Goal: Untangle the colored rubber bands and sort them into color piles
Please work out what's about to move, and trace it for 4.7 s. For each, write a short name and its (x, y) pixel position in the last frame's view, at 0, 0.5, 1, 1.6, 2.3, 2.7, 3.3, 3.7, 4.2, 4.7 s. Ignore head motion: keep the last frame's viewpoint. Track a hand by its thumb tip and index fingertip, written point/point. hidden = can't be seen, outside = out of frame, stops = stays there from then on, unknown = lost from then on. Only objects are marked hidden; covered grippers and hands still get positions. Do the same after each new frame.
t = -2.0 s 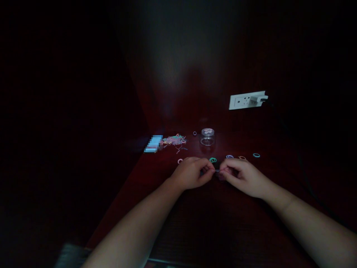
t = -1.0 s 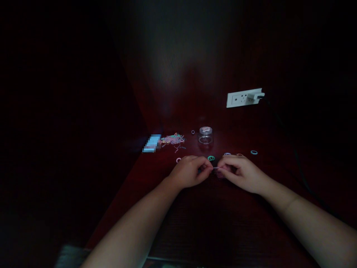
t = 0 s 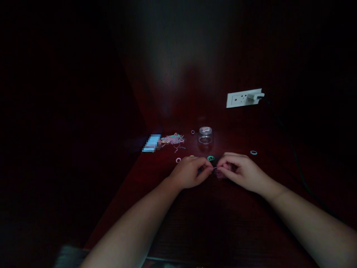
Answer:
purple rubber band: (215, 168) (215, 168) (242, 158) (252, 166) hidden hidden hidden hidden hidden hidden
left hand: (212, 170)/(211, 172) (210, 169)/(209, 171) (205, 168)/(204, 171) (206, 171)/(206, 173) (204, 168)/(204, 171) (168, 149)/(171, 150) (175, 152)/(175, 154) (175, 152)/(175, 154) (174, 151)/(173, 154) (174, 147)/(173, 150)
right hand: (218, 168)/(219, 172) (221, 167)/(221, 171) (246, 157)/(247, 159) (253, 170)/(256, 169) (253, 170)/(257, 170) (252, 150)/(260, 154) (241, 156)/(250, 160) (236, 159)/(247, 162) (236, 160)/(247, 163) (235, 162)/(246, 164)

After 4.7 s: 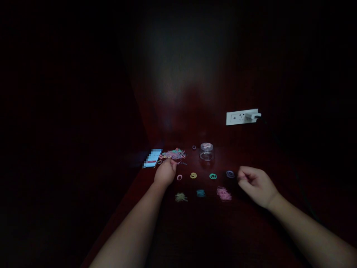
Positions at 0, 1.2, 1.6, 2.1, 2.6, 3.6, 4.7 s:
pink rubber band: (177, 164) (218, 186) stops
left hand: (175, 163)/(175, 166) (215, 186)/(214, 186) (215, 186)/(214, 186) (213, 185)/(215, 182) (214, 187)/(215, 188) (161, 163)/(152, 155) (160, 164)/(150, 154)
right hand: (238, 182)/(249, 185) (220, 188)/(222, 193) (220, 188)/(222, 193) (220, 186)/(222, 190) (220, 187)/(221, 189) (222, 187)/(223, 190) (223, 186)/(225, 190)

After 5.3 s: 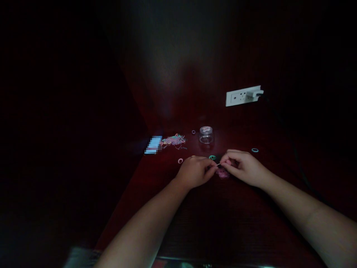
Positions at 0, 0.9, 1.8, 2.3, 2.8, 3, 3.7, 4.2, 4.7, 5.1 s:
pink rubber band: hidden hidden hidden hidden hidden hidden (181, 145) (219, 166) stops
left hand: (218, 169)/(217, 167) (171, 148)/(173, 147) (173, 152)/(174, 144) (174, 152)/(176, 149) (175, 153)/(175, 148) (174, 152)/(175, 149) (180, 146)/(182, 147) (216, 168)/(217, 167) (218, 168)/(220, 161) (217, 167)/(218, 166)
right hand: (222, 163)/(223, 167) (227, 169)/(227, 172) (228, 162)/(229, 167) (227, 162)/(229, 167) (226, 162)/(229, 168) (226, 163)/(228, 169) (225, 163)/(228, 168) (220, 167)/(222, 172) stops

